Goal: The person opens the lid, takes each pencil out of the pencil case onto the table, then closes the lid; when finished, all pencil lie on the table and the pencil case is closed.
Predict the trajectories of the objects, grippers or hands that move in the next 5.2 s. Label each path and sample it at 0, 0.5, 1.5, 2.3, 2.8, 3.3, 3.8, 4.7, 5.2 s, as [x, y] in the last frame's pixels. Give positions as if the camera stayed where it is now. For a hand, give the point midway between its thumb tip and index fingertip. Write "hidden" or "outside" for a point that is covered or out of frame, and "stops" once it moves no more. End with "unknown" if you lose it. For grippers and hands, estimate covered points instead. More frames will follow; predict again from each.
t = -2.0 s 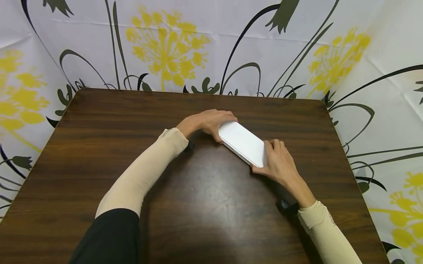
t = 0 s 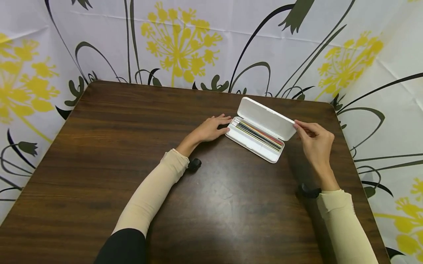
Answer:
yellow pencil: hidden hidden hidden [255, 134] [261, 135] [259, 141] [242, 175] [247, 176] [247, 176]
right hand: [286, 124] [283, 125] [264, 147] [266, 147] [273, 147] [275, 157] [260, 180] [268, 157] [268, 143]

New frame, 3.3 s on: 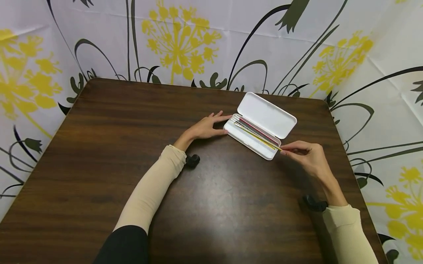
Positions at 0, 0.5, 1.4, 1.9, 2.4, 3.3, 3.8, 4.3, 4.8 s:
yellow pencil: [258, 136] [241, 169] [246, 170] stops
black pencil: hidden hidden hidden hidden hidden [256, 129] [256, 131] [246, 159] [247, 166]
right hand: [273, 151] [259, 173] [267, 151] [266, 138] [262, 143] [267, 140] [269, 144] [263, 167] [260, 170]

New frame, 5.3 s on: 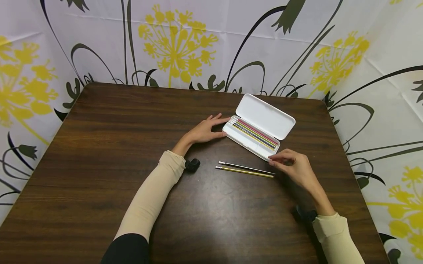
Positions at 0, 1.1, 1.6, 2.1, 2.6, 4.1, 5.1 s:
black pencil: [255, 134] [253, 133] [252, 134] [251, 141] [247, 162] [249, 166] [249, 166]
right hand: [262, 160] [258, 143] [260, 143] [265, 154] [263, 169] [265, 140] [258, 144]

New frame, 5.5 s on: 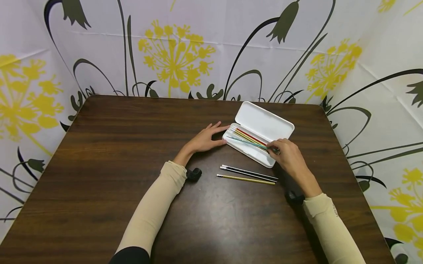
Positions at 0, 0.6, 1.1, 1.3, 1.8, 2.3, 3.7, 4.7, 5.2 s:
teal green pencil: [251, 143] [255, 143] [252, 157] [248, 163] [247, 167] [247, 169] stops
yellow pencil: hidden hidden hidden hidden hidden hidden [252, 139] [254, 141] [255, 148]
right hand: [258, 149] [268, 158] [266, 169] [263, 172] [261, 175] [259, 174] [261, 151] [266, 150] [273, 160]

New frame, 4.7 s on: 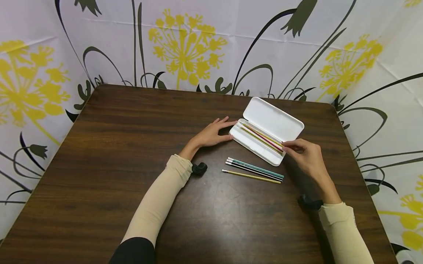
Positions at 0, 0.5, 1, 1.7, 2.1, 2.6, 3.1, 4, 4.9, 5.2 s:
yellow pencil: [262, 138] [264, 145] [256, 168] [254, 174] stops
red pencil: [263, 136] [263, 136] [263, 136] [263, 136] [263, 136] [263, 136] [264, 136] [264, 135] [263, 152] [259, 168]
right hand: [274, 147] [282, 158] [276, 179] [271, 180] [276, 168] [274, 142] [272, 146] [275, 146] [284, 162] [282, 176]

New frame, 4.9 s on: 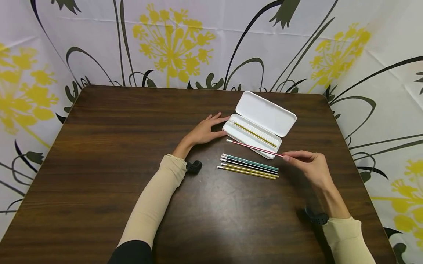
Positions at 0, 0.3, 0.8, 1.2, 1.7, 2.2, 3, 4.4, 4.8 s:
red pencil: [255, 148] [252, 164] [250, 167] stops
yellow pencil: [255, 134] [255, 134] [255, 134] [255, 134] [255, 134] [254, 135] [253, 134] [250, 159] [249, 162]
right hand: [276, 157] [275, 171] [269, 173] [269, 166] [266, 142] [262, 144] [263, 145] [269, 166] [267, 169]

